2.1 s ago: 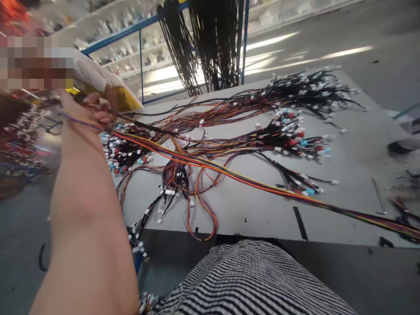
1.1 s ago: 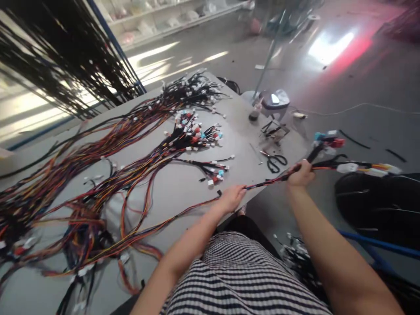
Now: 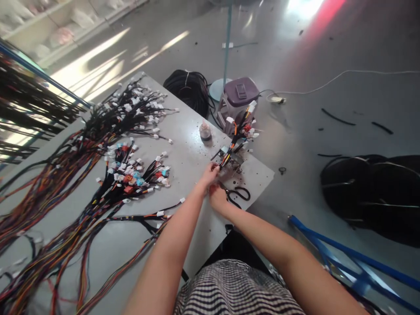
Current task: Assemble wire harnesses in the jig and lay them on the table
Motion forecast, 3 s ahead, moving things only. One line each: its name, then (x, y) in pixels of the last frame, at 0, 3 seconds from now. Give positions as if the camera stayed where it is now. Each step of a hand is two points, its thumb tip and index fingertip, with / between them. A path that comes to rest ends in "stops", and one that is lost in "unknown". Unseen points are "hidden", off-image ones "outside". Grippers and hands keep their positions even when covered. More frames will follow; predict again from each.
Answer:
multicolored wire harness: (156, 234) (168, 232)
left hand: (219, 167)/(219, 166) (226, 213)/(227, 219)
right hand: (212, 191)/(209, 188) (263, 166)/(262, 165)

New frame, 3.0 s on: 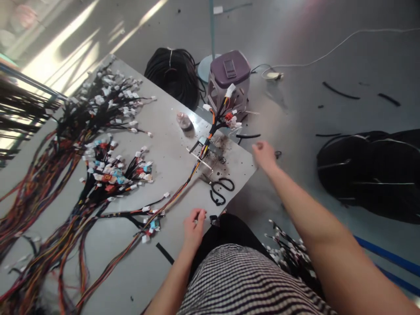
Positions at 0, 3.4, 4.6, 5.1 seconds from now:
black scissors: (220, 189) (274, 141) (301, 127) (309, 125)
coil of black corrugated tubing: (361, 171) (334, 129) (278, 107) (278, 107)
left hand: (204, 210)/(207, 215) (290, 131)/(289, 137) (313, 121)/(312, 122) (317, 119)/(313, 124)
right hand: (246, 157)/(246, 155) (378, 106)/(372, 114) (313, 117)/(311, 120) (319, 109)/(311, 117)

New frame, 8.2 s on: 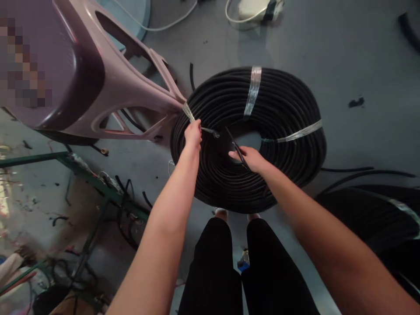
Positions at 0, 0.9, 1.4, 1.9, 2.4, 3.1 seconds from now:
black scissors: (238, 151) (309, 108) (298, 121) (313, 146) (329, 171) (328, 174)
clear plastic strap: (192, 116) (230, 163) hidden hidden hidden hidden
clear plastic strap: (253, 90) (253, 90) (246, 87) (244, 98) (241, 61) (241, 61)
clear plastic strap: (302, 132) (302, 132) (302, 132) (302, 132) (311, 127) (346, 92)
left hand: (199, 115)/(201, 123) (278, 135)/(275, 144) (252, 105)/(247, 110) (248, 128)/(249, 134) (292, 142)/(288, 133) (276, 163)/(272, 164)
right hand: (226, 154)/(235, 158) (289, 116)/(292, 123) (281, 122)/(286, 131) unknown

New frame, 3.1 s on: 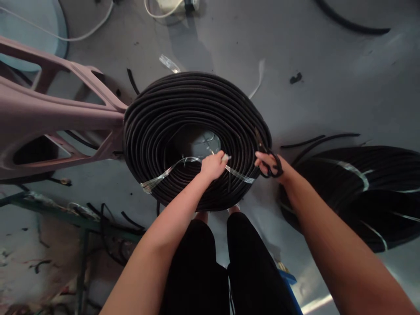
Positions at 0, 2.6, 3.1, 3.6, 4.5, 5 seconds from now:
black scissors: (267, 159) (244, 248) outside outside outside outside
coil of black corrugated tubing: (198, 141) (198, 144) (209, 157) stops
left hand: (228, 158)/(227, 158) (231, 184)/(235, 183) unknown
right hand: (253, 154)/(254, 167) (238, 235)/(234, 246) outside/(279, 311) unknown

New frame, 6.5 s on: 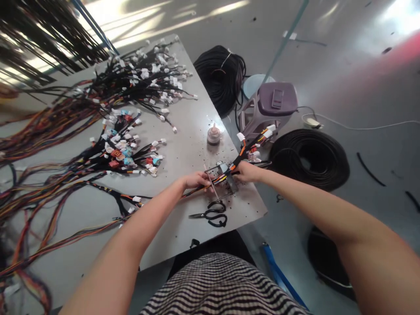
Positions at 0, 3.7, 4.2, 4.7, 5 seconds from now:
multicolored wire harness: (121, 222) (126, 249) (129, 234) (132, 219) (102, 237)
thin metal jig pin: (213, 187) hidden hidden (211, 189) (222, 208)
left hand: (213, 186)/(219, 183) outside unknown

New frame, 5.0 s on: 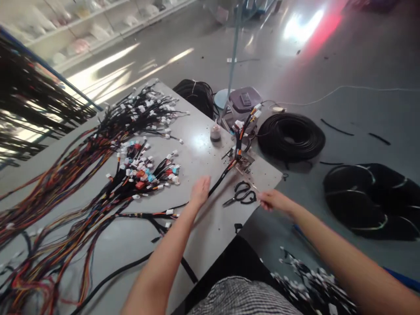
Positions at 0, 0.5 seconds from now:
multicolored wire harness: (150, 256) (163, 242)
thin metal jig pin: (248, 181) (223, 201)
left hand: (207, 178)/(212, 181) (234, 154)/(235, 167)
right hand: (249, 196)/(255, 203) (240, 200)/(239, 195)

